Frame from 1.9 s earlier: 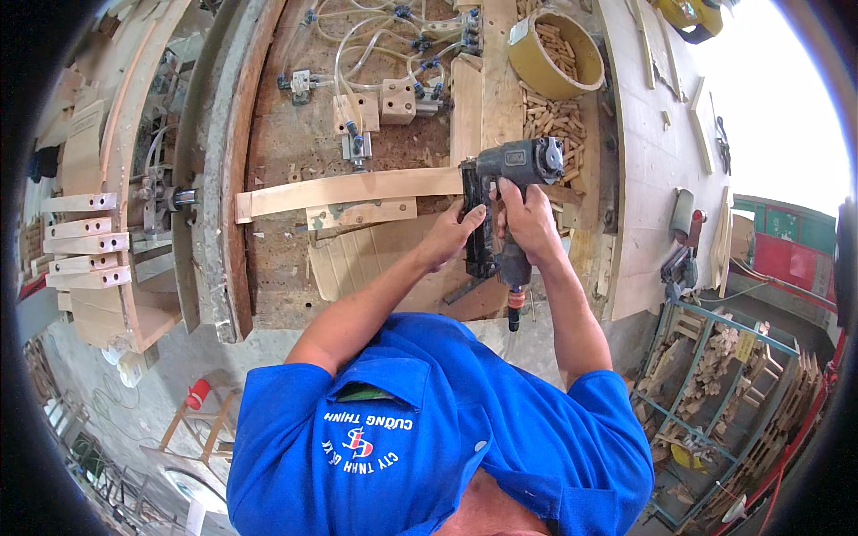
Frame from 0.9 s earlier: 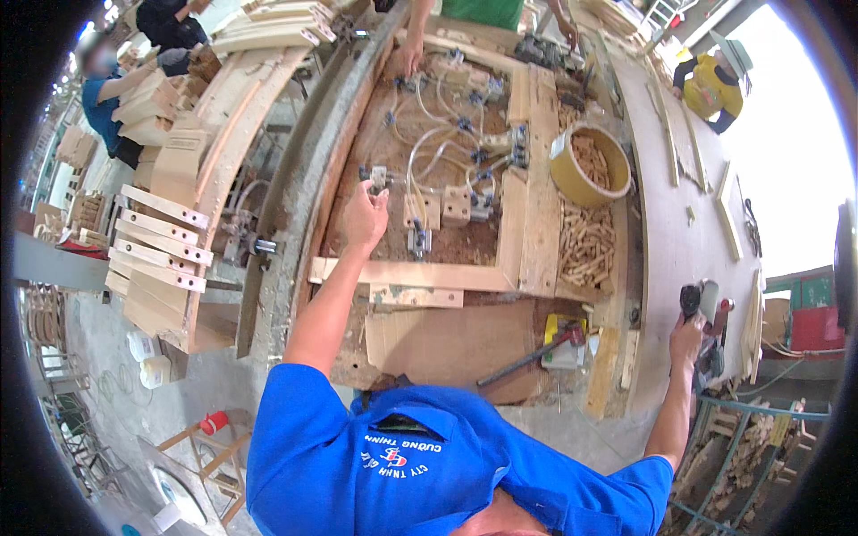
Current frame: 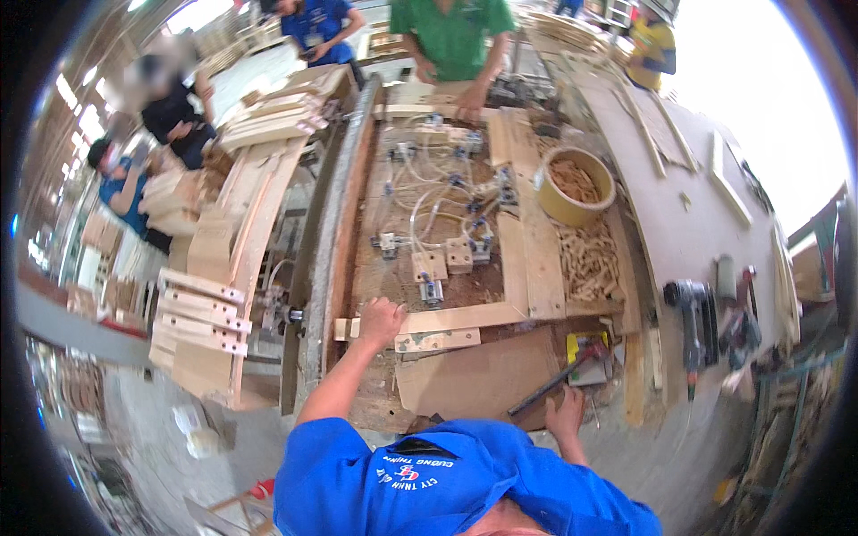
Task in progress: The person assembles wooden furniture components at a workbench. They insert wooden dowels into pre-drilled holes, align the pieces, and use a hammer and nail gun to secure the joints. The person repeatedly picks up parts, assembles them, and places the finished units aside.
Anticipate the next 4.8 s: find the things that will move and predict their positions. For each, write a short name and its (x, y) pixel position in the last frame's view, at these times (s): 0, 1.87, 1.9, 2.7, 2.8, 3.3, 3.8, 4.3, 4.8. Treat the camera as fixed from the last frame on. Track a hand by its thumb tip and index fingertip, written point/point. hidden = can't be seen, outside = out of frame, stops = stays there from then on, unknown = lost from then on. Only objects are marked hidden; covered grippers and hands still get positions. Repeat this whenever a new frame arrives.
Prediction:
red-headed hammer: (563, 375) (563, 375) (563, 375) (568, 373) (565, 377) (557, 398) (580, 380) (601, 397) (619, 386)
L-shaped wooden assembly: (469, 316) (681, 158) (677, 155) (657, 179) stops
long drilled wooden rail: (200, 340) (200, 340) (200, 340) (200, 340) (200, 340) (200, 340) (232, 346) (384, 396) (453, 393)
short drilled wooden rail: (189, 326) (189, 326) (189, 326) (189, 326) (189, 326) (189, 326) (227, 335) (378, 384) (456, 379)
left hand: (407, 302)/(395, 310) (405, 308)/(408, 312) (401, 311)/(404, 315) (383, 357)/(381, 352) (355, 365)/(354, 360) (203, 349)/(195, 329) (213, 355)/(208, 331) (340, 417)/(333, 398) (430, 403)/(437, 378)
right hand: (550, 400)/(568, 383) (656, 208)/(669, 215) (656, 199)/(669, 207) (525, 377)/(526, 370) (524, 390)/(527, 383) (544, 396)/(548, 391) (552, 393)/(568, 388) (570, 402)/(583, 396) (579, 393)/(591, 392)

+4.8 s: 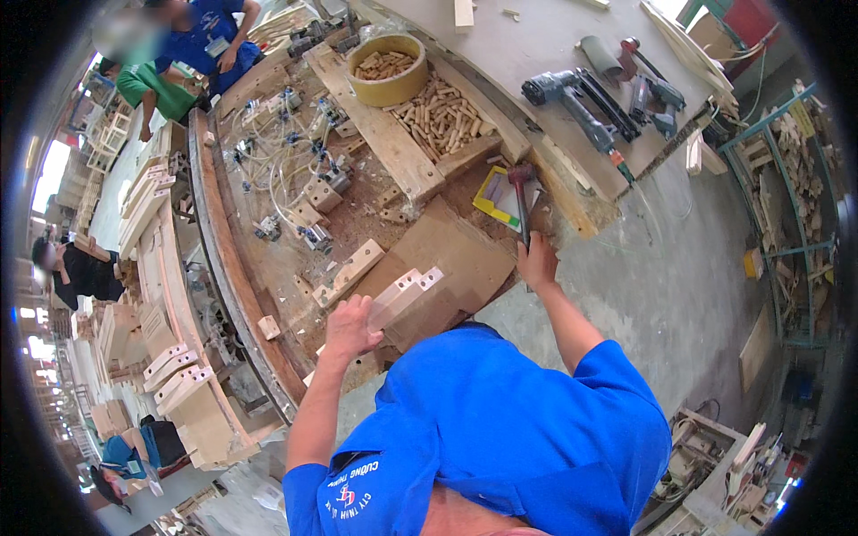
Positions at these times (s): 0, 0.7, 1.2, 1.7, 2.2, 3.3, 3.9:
red-headed hammer: (521, 208) (447, 188) stops
short drilled wooden rail: (383, 297) (388, 312) (388, 318) (388, 309) (388, 312) (389, 325) (384, 303)
small wooden dowel: hidden (448, 129) (442, 159) (440, 271) (437, 273) (443, 282) hidden
small wooden dowel: hidden hidden hidden hidden hidden (402, 85) (442, 269)
left hand: (379, 334)/(368, 307) (395, 323)/(378, 300) (395, 325)/(378, 304) (395, 320)/(378, 297) (395, 322)/(380, 302) (392, 333)/(379, 307) (395, 319)/(377, 298)
right hand: (519, 242)/(531, 235) (442, 131)/(450, 125) (449, 159)/(451, 157) (443, 270)/(441, 268) (439, 273)/(445, 274) (404, 94)/(399, 82) (446, 264)/(446, 263)

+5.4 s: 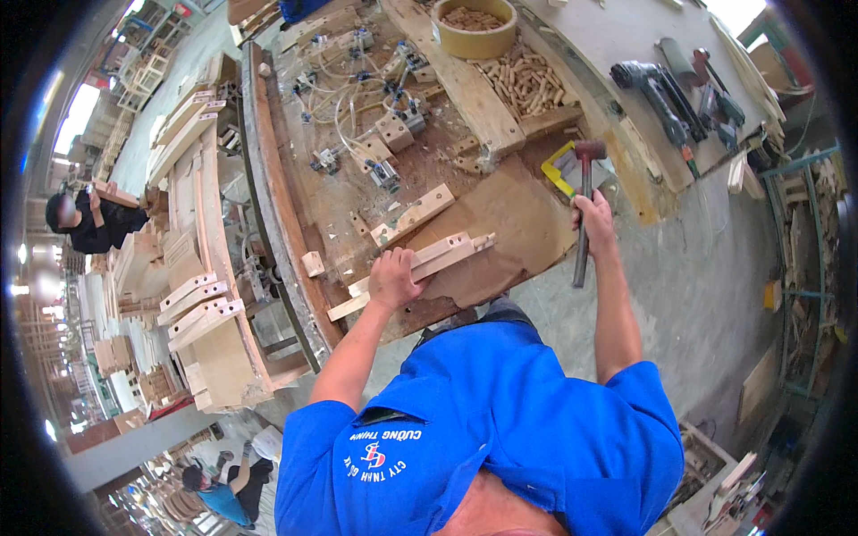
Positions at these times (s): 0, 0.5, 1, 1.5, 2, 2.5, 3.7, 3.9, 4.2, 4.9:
red-headed hammer: (586, 198) (637, 231) (587, 238) (564, 255) (558, 209) (520, 282) stops
long drilled wooden rail: (416, 275) (415, 274) (414, 274) (416, 272) (437, 248) (417, 180) (284, 181) (294, 172) (308, 156) (334, 149)
short drilled wooden rail: (413, 261) (415, 257) (413, 257) (416, 256) (430, 237) (391, 190) (355, 147) (366, 142) (384, 131) (434, 188)
small wooden dowel: (489, 237) (488, 233) (487, 232) (490, 234) (495, 213) (414, 90) hidden hidden hidden hidden
small wooden dowel: (481, 245) (481, 242) (479, 240) (481, 239) (486, 219) (410, 114) hidden hidden hidden hidden
left hand: (425, 278)/(411, 253) (424, 277)/(410, 254) (425, 277)/(409, 254) (432, 272)/(416, 248) (429, 268)/(412, 244) (414, 215)/(401, 172) (299, 236)/(255, 182) (296, 227)/(259, 170) (300, 219)/(272, 154) (287, 199)/(277, 144)
right hand: (578, 192)/(575, 195) (642, 233)/(616, 228) (583, 236)/(566, 241) (560, 245)/(544, 256) (544, 210)/(556, 206) (405, 171)/(418, 143) (386, 184)/(367, 119) (384, 183)/(378, 119) (403, 173)/(399, 103) (452, 176)/(469, 137)

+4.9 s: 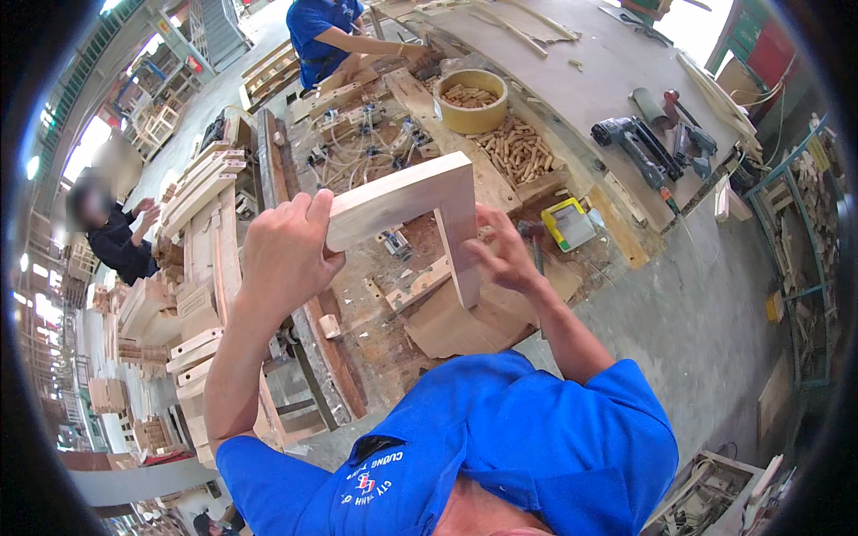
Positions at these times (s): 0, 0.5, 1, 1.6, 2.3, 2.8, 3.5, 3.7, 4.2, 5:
red-headed hammer: (535, 249) (566, 259) (576, 144) (535, 133) (558, 231) (563, 261) (563, 261) (563, 261) (563, 261) hidden
long drilled wooden rail: (375, 208) (406, 192) (382, 204) (380, 224) (361, 212) (386, 195) (419, 266) (414, 259) (426, 260) (423, 267)
short drilled wooden rail: (460, 244) (471, 243) (426, 260) (406, 281) (395, 266) (398, 233) (436, 154) (438, 162) (443, 165) (405, 129)
left hand: (330, 249)/(327, 198) (348, 241)/(347, 186) (339, 246)/(335, 198) (340, 256)/(342, 212) (332, 250)/(332, 199) (342, 209)/(359, 154) (390, 304)/(382, 274) (390, 292)/(383, 265) (384, 306)/(382, 273) (373, 313)/(378, 285)
right hand: (470, 237)/(482, 203) (552, 253)/(562, 251) (578, 145)/(573, 144) (546, 138)/(544, 134) (553, 237)/(562, 230) (468, 262)/(466, 246) (446, 239)/(446, 252) (444, 253)/(443, 262) (473, 263)/(470, 268) (478, 207)/(499, 171)

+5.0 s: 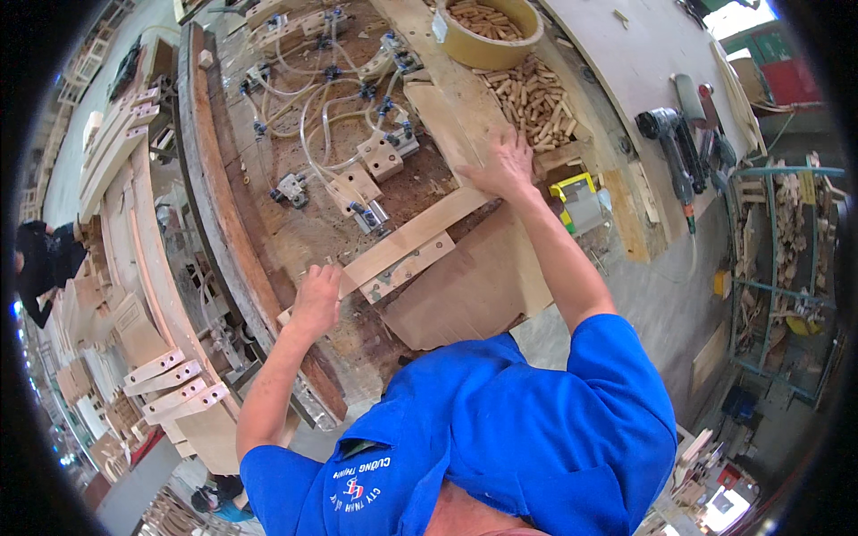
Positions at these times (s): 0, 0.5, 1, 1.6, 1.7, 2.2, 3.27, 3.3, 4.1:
left hand: (336, 303)/(339, 270) (327, 264)/(317, 242) (314, 203)/(307, 205) (323, 206)/(316, 214) (348, 229)/(342, 235) (411, 330)/(404, 327) (535, 421)/(532, 415) (583, 476)/(583, 474) (462, 329)/(454, 321)
right hand: (466, 169)/(497, 125) (461, 169)/(490, 116) (461, 169)/(490, 114) (459, 169)/(487, 115) (457, 169)/(486, 113) (480, 168)/(500, 132) (552, 256)/(562, 241) stops

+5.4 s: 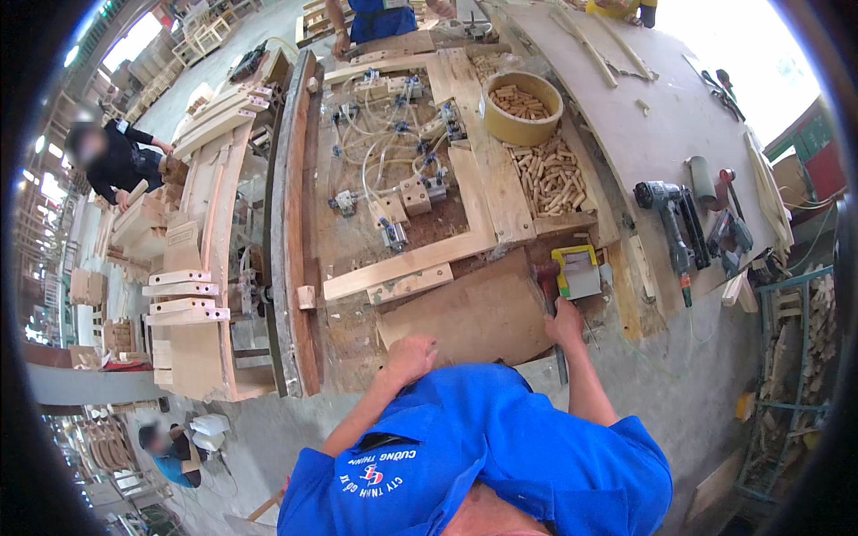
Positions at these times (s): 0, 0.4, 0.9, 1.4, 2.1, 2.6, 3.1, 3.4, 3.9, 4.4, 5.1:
grey pneumatic nail gun: (672, 222) (672, 222) (672, 222) (672, 222) (672, 222) (672, 222) (680, 217) (689, 217) (521, 246) (518, 244) (680, 211)
red-headed hammer: (554, 308) (554, 309) (540, 179) (505, 227) (494, 268) (520, 303) (528, 305) stops
left hand: (437, 354)/(434, 345) (436, 355)/(432, 344) (405, 307)/(391, 281) (413, 299)/(394, 268) (410, 304)/(394, 270) (412, 312)/(397, 284) (457, 314)/(450, 295) (470, 314)/(465, 300) (509, 266)/(515, 269) (505, 263)/(515, 269) (384, 222)/(376, 220)
right hand: (546, 317)/(558, 304) (542, 306)/(551, 307) (548, 195)/(543, 205) (510, 225)/(516, 239) (493, 268)/(503, 275) (537, 297)/(548, 283) (667, 222)/(682, 202) (665, 212)/(677, 208) (511, 242)/(515, 244) (500, 239)/(507, 243) (661, 205)/(674, 194)

